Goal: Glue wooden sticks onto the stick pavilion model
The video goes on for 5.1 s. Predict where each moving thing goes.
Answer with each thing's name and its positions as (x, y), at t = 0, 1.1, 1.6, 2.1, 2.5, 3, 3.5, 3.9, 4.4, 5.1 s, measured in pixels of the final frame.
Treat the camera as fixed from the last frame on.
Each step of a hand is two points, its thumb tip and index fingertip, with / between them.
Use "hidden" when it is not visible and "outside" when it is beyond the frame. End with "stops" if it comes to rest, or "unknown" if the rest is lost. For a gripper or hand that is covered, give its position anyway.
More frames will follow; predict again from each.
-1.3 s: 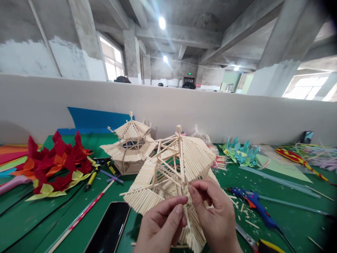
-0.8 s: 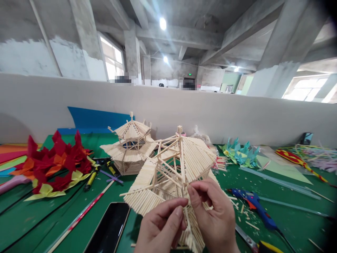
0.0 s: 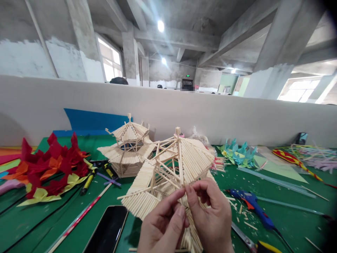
left hand: (187, 210)/(184, 191) (187, 207)/(182, 187) (187, 207)/(181, 188) (174, 209)/(179, 191) (177, 202)/(182, 184) (176, 201)/(183, 183) (175, 200)/(186, 182) (177, 201)/(186, 181) (172, 200)/(182, 186) (172, 197)/(185, 185)
right hand: (189, 188)/(191, 196) (191, 189)/(190, 188) (189, 187)/(191, 183) (190, 193)/(192, 193) (187, 186)/(194, 193) (188, 185)/(194, 190) (196, 188)/(196, 191) (192, 191)/(185, 189) (198, 189)/(191, 187) (200, 190)/(187, 186)

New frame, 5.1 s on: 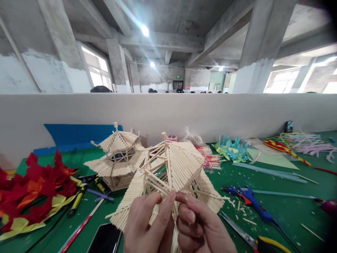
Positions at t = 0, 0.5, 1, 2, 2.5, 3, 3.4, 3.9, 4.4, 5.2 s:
right hand: (188, 199)/(176, 196) (190, 200)/(177, 196) (192, 202)/(177, 196) (193, 203)/(177, 197) (192, 201)/(175, 195) (194, 202)/(175, 195) (195, 203)/(177, 196) (194, 203)/(174, 196) (197, 205)/(176, 197) (200, 206)/(178, 197)

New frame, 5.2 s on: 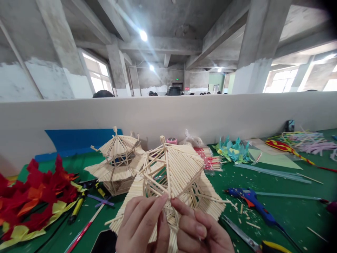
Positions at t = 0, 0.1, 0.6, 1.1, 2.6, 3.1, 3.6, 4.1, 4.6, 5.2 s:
left hand: (158, 213)/(168, 200) (159, 214)/(169, 200) (164, 210)/(172, 194) (164, 209)/(161, 200) (167, 204)/(170, 198) stops
right hand: (199, 212)/(176, 202) (200, 211)/(177, 202) (198, 209)/(176, 199) (197, 201)/(197, 213) (171, 193)/(175, 198) (170, 194)/(175, 198) (178, 188)/(176, 184) (177, 185)/(175, 186) (193, 193)/(187, 186) (182, 205)/(171, 196)

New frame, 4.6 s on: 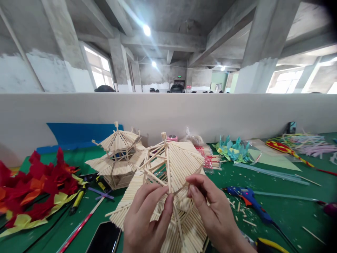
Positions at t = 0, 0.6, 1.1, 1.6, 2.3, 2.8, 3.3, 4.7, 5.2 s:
right hand: (193, 189)/(187, 182) (182, 200)/(171, 191) (187, 196)/(185, 194) (180, 189)/(182, 203) (179, 188)/(182, 202) (179, 187)/(182, 202) (179, 186)/(181, 201) (177, 188)/(180, 203) (178, 189)/(179, 202)

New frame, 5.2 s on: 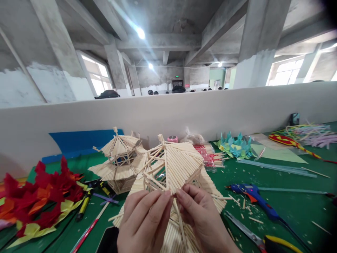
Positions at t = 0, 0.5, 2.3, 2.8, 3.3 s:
large wooden stick pavilion model: (167, 190) (167, 190) (167, 190) (167, 190) (168, 197)
short wooden stick piece: (173, 194) (174, 194) (153, 192) stops
right hand: (177, 191)/(179, 204) (178, 192)/(179, 205) (222, 232)/(213, 221) (249, 248)/(243, 223) (211, 245)/(206, 226)

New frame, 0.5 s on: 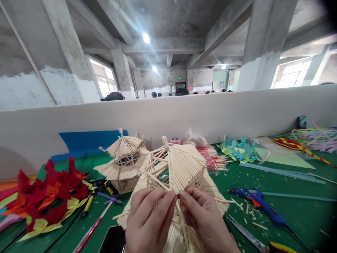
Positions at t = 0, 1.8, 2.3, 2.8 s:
large wooden stick pavilion model: (171, 191) (171, 191) (171, 191) (170, 198)
short wooden stick piece: (177, 195) (156, 193) stops
right hand: (181, 193)/(182, 205) (224, 235)/(216, 224) outside/(247, 228) (214, 249)/(208, 229)

